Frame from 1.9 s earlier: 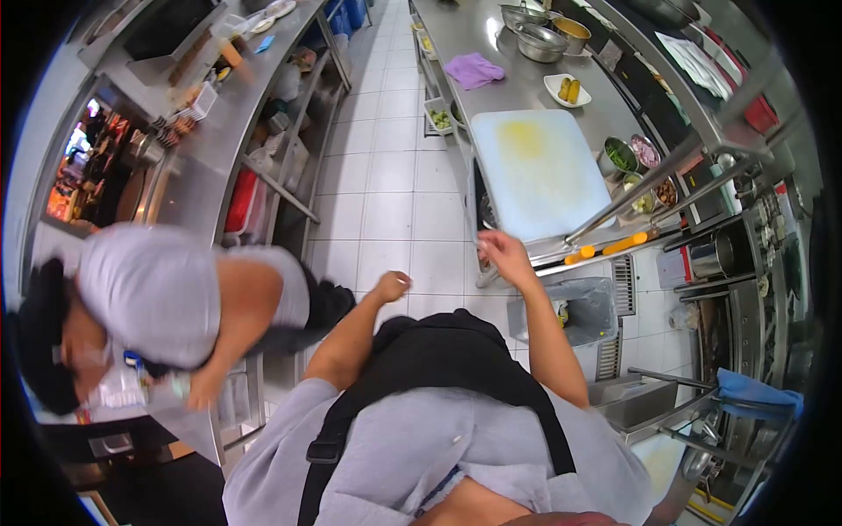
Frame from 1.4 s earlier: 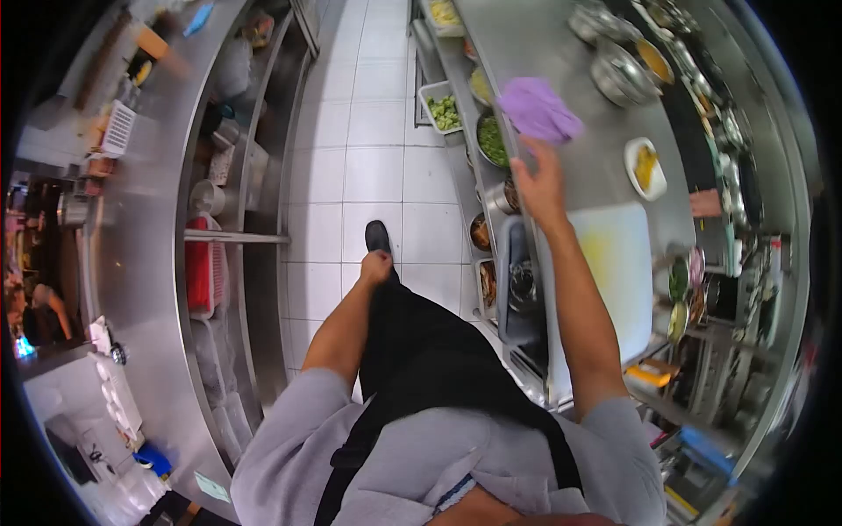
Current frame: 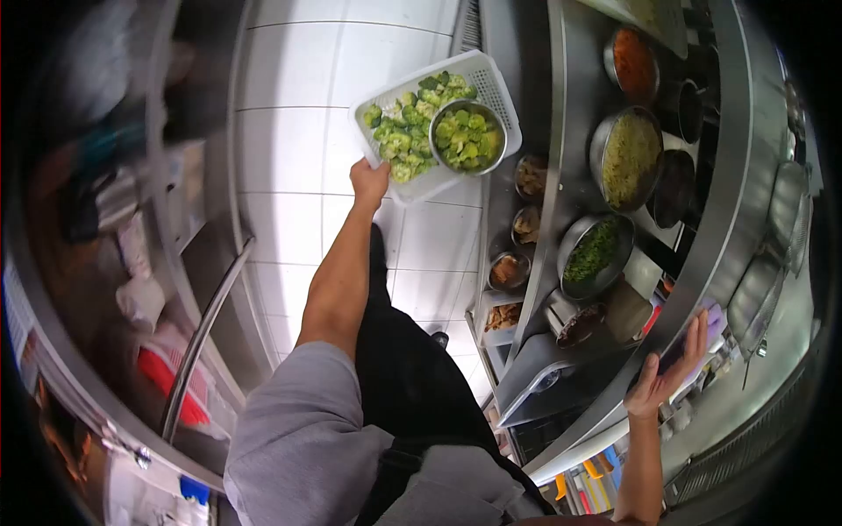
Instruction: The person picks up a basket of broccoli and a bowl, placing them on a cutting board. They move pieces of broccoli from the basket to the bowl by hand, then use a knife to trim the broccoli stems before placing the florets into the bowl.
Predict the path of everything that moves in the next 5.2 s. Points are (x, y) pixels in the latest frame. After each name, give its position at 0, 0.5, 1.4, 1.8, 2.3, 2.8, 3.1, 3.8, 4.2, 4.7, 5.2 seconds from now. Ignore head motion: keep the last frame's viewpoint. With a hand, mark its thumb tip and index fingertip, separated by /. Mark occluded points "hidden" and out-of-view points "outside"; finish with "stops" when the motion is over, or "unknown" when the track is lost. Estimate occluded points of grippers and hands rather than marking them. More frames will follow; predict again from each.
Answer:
white plastic basket of broccoli: (437, 128) (329, 249) (456, 471) (431, 489) (498, 459) (515, 485) (520, 471) (527, 462) stops
steel bowl of broccoli: (467, 137) (382, 295) (519, 503) (479, 512) (540, 482) (557, 475) (543, 458) (550, 462) (545, 481) stops
left hand: (388, 164)/(386, 159) (271, 330)/(264, 325) (374, 497)/(367, 484) (313, 517)/(315, 505) (371, 507)/(377, 492) outside/(286, 519) (441, 516)/(479, 491) outside outside (447, 520)/(470, 518) outside
right hand: (657, 355)/(699, 320) (673, 375)/(712, 355) (614, 439)/(620, 398) (542, 498)/(572, 460) (552, 512)/(564, 494) (543, 508)/(539, 501) (533, 491)/(528, 482) (531, 499)/(525, 486) (537, 513)/(552, 512) outside (492, 488)/(523, 488)

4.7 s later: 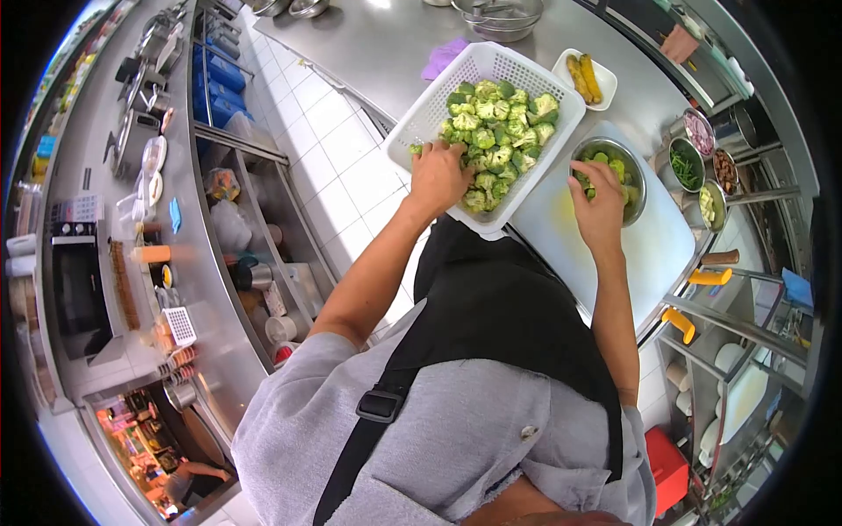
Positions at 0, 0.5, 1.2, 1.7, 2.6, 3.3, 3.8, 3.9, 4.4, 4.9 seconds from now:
steel bowl of broccoli: (609, 181) (609, 181) (609, 181) (609, 181) (609, 181) (609, 181) (604, 194) (606, 209) (604, 217) (604, 217)
left hand: (464, 168)/(462, 150) (421, 149)/(418, 128) (425, 120)/(423, 119) (398, 130)/(399, 123) (399, 127)/(400, 121) (402, 116)/(402, 110) (408, 121)/(405, 114) (409, 124)/(406, 117) (408, 125)/(405, 117) (400, 124)/(398, 111)
right hand: (571, 180)/(574, 165) (478, 149)/(481, 133) (494, 169)/(491, 158) (488, 161)/(491, 154) (470, 163)/(466, 161) (638, 211)/(653, 203) (594, 224)/(603, 202) (601, 234)/(609, 211) (633, 227)/(641, 207) (627, 242)/(638, 230)

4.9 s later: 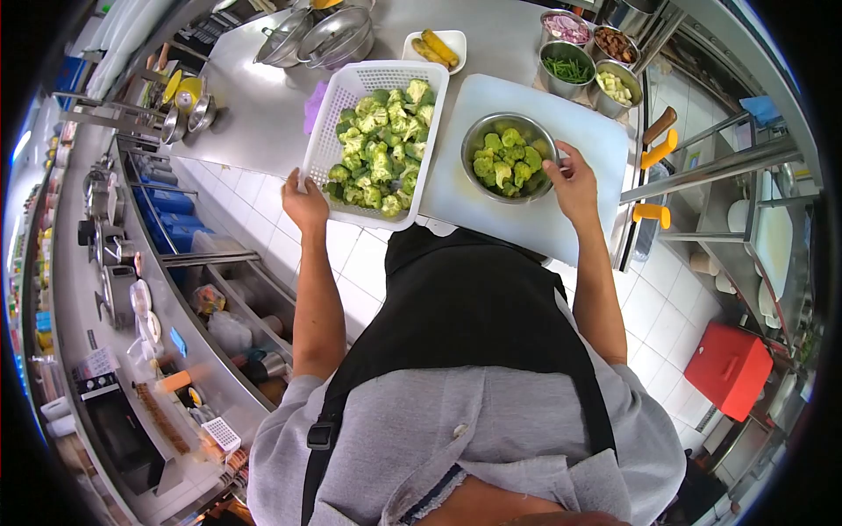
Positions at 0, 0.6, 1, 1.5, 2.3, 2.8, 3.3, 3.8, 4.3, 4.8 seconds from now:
steel bowl of broccoli: (509, 156) (512, 159) (514, 159) (515, 163) (512, 164) (514, 170) (511, 163) (516, 155) (531, 130) (534, 124)
large knife with orange handle: (649, 213) (649, 213) (649, 213) (649, 213) (649, 213) (649, 213) (649, 213) (649, 213) (648, 212) (706, 279)
left hand: (302, 179)/(295, 170) (482, 169)/(471, 173) (480, 165)/(473, 174) (478, 170)/(472, 181) (476, 175)/(473, 184) (478, 184)/(473, 189) (479, 180)/(474, 188) (480, 169)/(478, 175) (492, 137)/(488, 127) (535, 134)/(519, 123)
right hand: (545, 166)/(552, 148) (504, 189)/(491, 140) (507, 168)/(500, 132) (546, 134)/(535, 114) (559, 179)/(557, 157) (548, 159)/(540, 132) (529, 157)/(526, 144) (537, 175)/(534, 158) (652, 204)/(660, 200) (764, 328)/(772, 317)

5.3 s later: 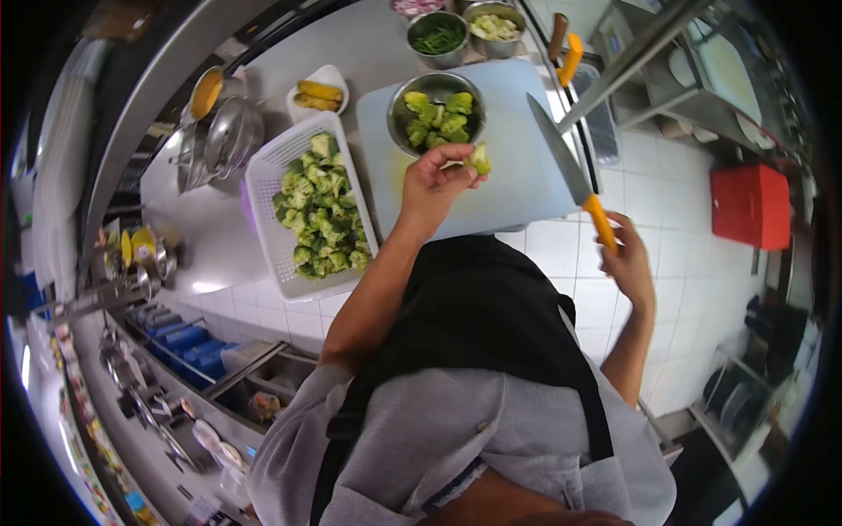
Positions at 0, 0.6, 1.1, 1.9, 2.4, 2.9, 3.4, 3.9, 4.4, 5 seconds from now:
large knife with orange handle: (575, 178) (548, 155) (548, 165) (531, 150) (533, 151) (535, 155) (523, 150) (522, 148) (521, 147) (526, 154)
broccoli floret: (479, 162) (523, 161) (524, 161) (461, 101) hidden hidden hidden hidden hidden hidden
broccoli floret: hidden hidden hidden hidden (520, 171) (522, 171) (504, 152) hidden hidden hidden
broccoli floret: hidden hidden hidden hidden hidden hidden hidden hidden (477, 135) (517, 171)
left hand: (473, 170)/(474, 149) (524, 169)/(521, 159) (524, 164)/(519, 159) (468, 105)/(453, 93) (520, 166)/(507, 162) (522, 167)/(507, 169) (506, 147)/(493, 144) (443, 88)/(424, 84) (472, 137)/(474, 123) (517, 168)/(509, 174)
right hand: (605, 250)/(605, 213) (571, 199)/(574, 194) (573, 200)/(576, 191) (556, 191)/(563, 185) (556, 188)/(563, 184) (555, 193)/(564, 192) (545, 192)/(553, 189) stops

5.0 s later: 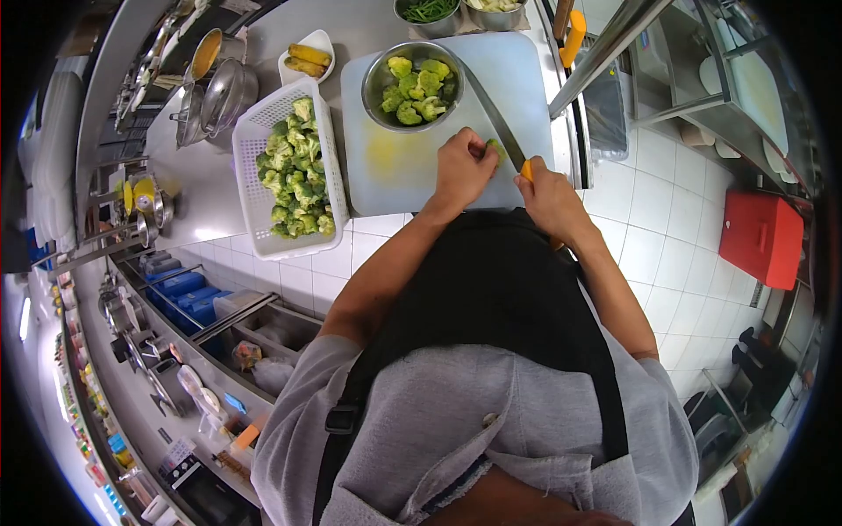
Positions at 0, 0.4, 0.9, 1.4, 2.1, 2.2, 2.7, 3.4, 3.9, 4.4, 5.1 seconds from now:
large knife with orange handle: (504, 134) (499, 129) (496, 122) (496, 119) (495, 120) (494, 121) (495, 124) (494, 122) (497, 128) (490, 117) (489, 115)
broccoli floret: (493, 151) (494, 149) (395, 64) hidden hidden hidden hidden hidden hidden hidden hidden
broccoli floret: hidden hidden hidden hidden (462, 143) (475, 150) (481, 151) (487, 148) (488, 147) (397, 67) hidden
left hand: (494, 148)/(483, 153) (494, 148)/(483, 154) (406, 67)/(383, 62) (376, 86)/(375, 73) (452, 146)/(455, 121) (468, 155)/(473, 134) (483, 159)/(476, 146) (488, 155)/(483, 141) (490, 153)/(482, 144) (401, 76)/(392, 65) (391, 80)/(386, 88)
right hand: (520, 176)/(533, 175) (515, 178)/(527, 175) (512, 170)/(525, 168) (513, 167)/(526, 166) (512, 166)/(526, 163) (512, 166)/(525, 162) (514, 171)/(527, 165) (515, 168)/(528, 163) (514, 172)/(527, 169) (507, 164)/(520, 163) (509, 165)/(522, 162)

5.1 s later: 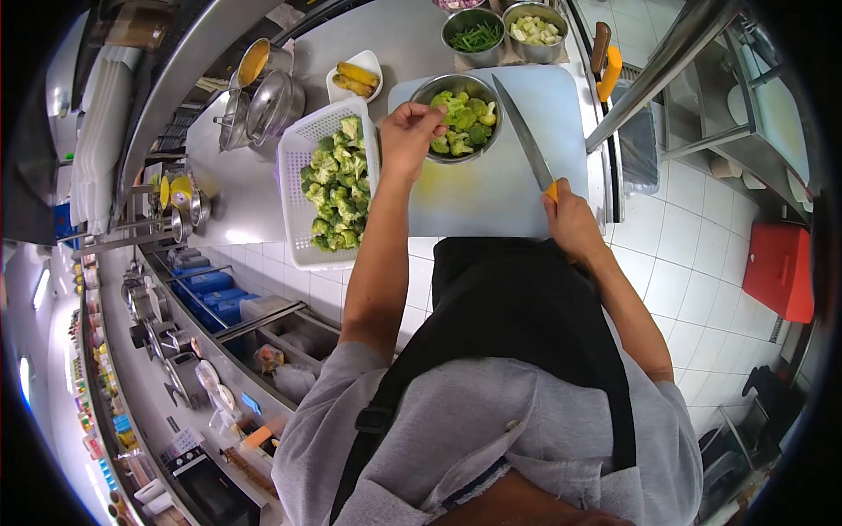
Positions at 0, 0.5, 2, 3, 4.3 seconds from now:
broccoli floret: hidden (524, 177) (457, 96) hidden hidden
left hand: (440, 109)/(435, 115) (524, 179)/(514, 172) (433, 118)/(429, 101) (511, 187)/(511, 180) (430, 111)/(436, 95)

